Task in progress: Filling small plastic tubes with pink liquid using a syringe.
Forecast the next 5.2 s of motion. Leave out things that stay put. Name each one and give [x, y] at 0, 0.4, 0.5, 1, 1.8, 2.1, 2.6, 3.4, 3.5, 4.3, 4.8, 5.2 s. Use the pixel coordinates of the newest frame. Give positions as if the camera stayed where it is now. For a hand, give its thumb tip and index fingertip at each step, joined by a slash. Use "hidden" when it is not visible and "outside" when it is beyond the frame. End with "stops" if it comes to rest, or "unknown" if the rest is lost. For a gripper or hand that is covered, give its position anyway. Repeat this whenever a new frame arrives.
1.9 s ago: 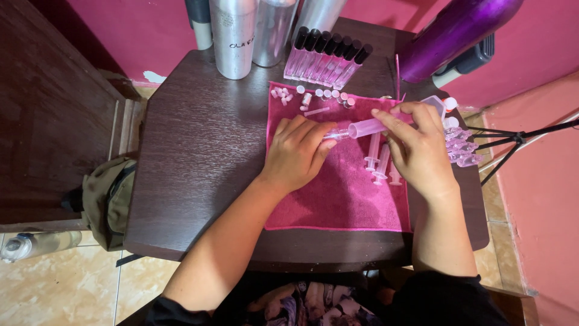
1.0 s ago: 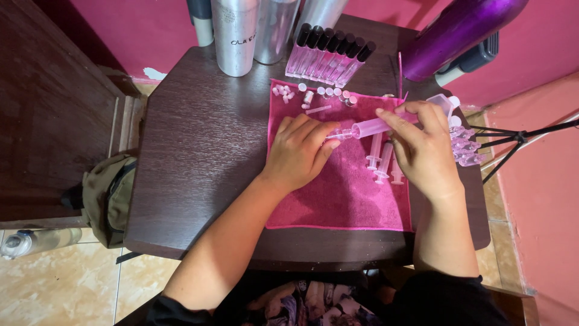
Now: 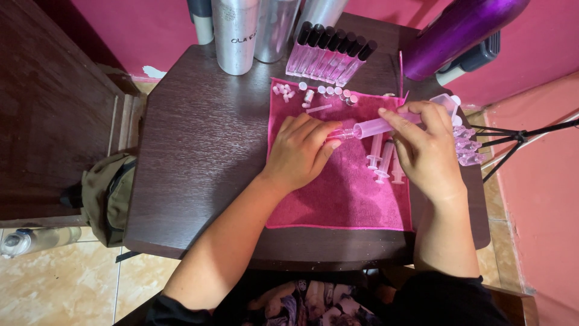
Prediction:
translucent plastic graduated cylinder: [392, 121] [379, 129] [381, 129] [362, 130] [358, 134] [490, 105] [463, 107] [485, 158] stops
small glass bottle of pink liquid: [338, 135] [339, 134] [341, 135] [329, 127] [335, 132] [338, 142] [340, 171] stops
left hand: [339, 142]/[339, 126] [339, 143]/[345, 122] [342, 143]/[347, 122] [329, 133]/[339, 113] [337, 140]/[341, 113] [338, 151]/[345, 132] [337, 170]/[339, 139] outside outside outside outside outside
right hand: [394, 130]/[384, 113] [381, 133]/[377, 115] [380, 132]/[378, 114] [357, 138]/[357, 118] [362, 143]/[367, 126] [476, 104]/[503, 97] [464, 115]/[500, 97] outside outside outside outside outside

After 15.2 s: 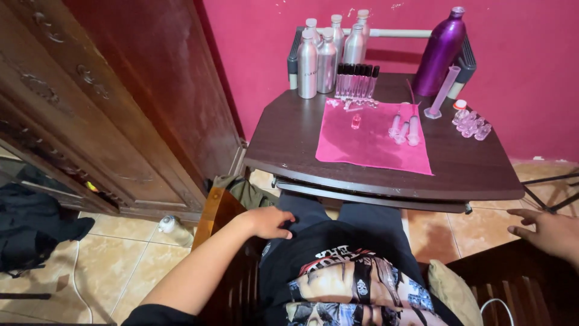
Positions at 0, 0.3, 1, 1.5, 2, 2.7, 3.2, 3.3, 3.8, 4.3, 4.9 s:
plastic syringe with needle: [395, 126] [395, 126] [395, 126] [403, 116] [302, 202] [254, 190] [260, 183] [260, 185] [287, 194] [294, 203] [306, 210]
left hand: [291, 237]/[293, 219] [285, 238]/[288, 222] [278, 235]/[282, 218] [301, 225]/[308, 214] [301, 203]/[309, 202] [245, 190]/[260, 187] [251, 179]/[256, 183] [251, 180]/[256, 185] [291, 211]/[289, 188] [276, 204]/[304, 192] [299, 223]/[313, 184]
right hand: [508, 228]/[509, 210] [506, 226]/[507, 209] [392, 137]/[395, 124] [393, 136]/[395, 134] [307, 249]/[309, 235] [293, 269]/[292, 231] [266, 226]/[270, 223] [269, 229]/[271, 230] [286, 244]/[294, 212] [289, 246]/[287, 217] [305, 248]/[307, 221]

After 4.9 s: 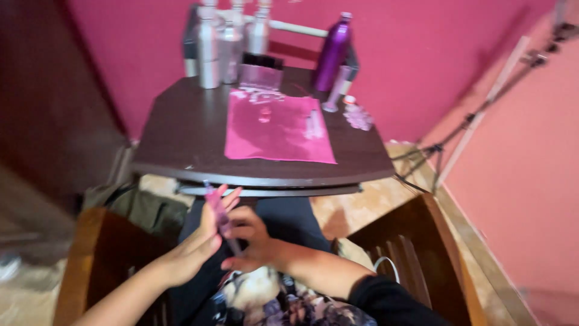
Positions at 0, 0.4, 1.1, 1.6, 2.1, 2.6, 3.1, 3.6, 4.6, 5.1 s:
small glass bottle of pink liquid: [264, 115] [264, 115] [264, 115] [264, 115] [264, 115] [264, 115] [264, 115] [264, 115] [262, 118] [282, 147]
plastic syringe with needle: [222, 220] [253, 198] [234, 205] [235, 210] [237, 210] [235, 211] [237, 208] [379, 157] [424, 175] [380, 170]
left hand: [217, 239]/[228, 190] [254, 255]/[241, 195] [247, 245]/[245, 218] [240, 243]/[241, 229] [244, 242]/[243, 227] [249, 241]/[244, 229] [249, 240]/[246, 224] [234, 201]/[229, 161] [263, 120]/[263, 117] [281, 153]/[282, 138]
right hand: [226, 266]/[226, 234] [248, 222]/[261, 210] [233, 245]/[231, 231] [226, 262]/[233, 231] [229, 256]/[236, 237] [235, 259]/[234, 240] [232, 256]/[235, 236] [385, 168]/[392, 158] [447, 175]/[441, 171] [400, 163]/[391, 154]

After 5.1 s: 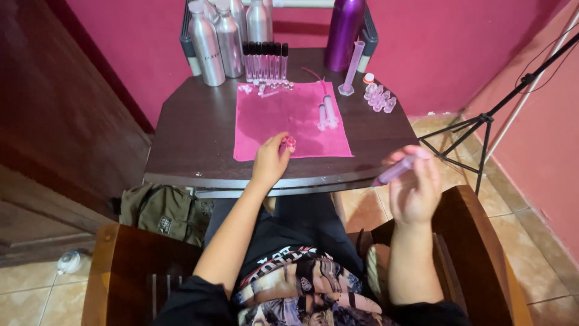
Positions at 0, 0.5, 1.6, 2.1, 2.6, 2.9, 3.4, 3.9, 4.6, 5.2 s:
small glass bottle of pink liquid: [289, 144] [290, 149] [300, 199] [297, 204] [293, 208] [292, 207] [290, 212] [293, 206] stops
plastic syringe with needle: [397, 169] [277, 175] [242, 169] [240, 171] [247, 172] [244, 174] [242, 172] [254, 168] stops
left hand: [289, 150]/[289, 134] [281, 166]/[279, 143] [201, 148]/[222, 152] [204, 152]/[220, 156] [215, 154]/[237, 158] [203, 158]/[232, 162] [202, 155]/[236, 155] [233, 145]/[247, 148] [236, 144]/[247, 153] [231, 144]/[254, 144]
right hand: [423, 159]/[411, 148] [305, 155]/[285, 141] [288, 210]/[288, 191] [286, 218]/[287, 202] [281, 218]/[283, 202] [281, 217]/[282, 200] [280, 220]/[278, 203] [282, 217]/[281, 194] [276, 218]/[279, 192] [279, 216]/[286, 189]

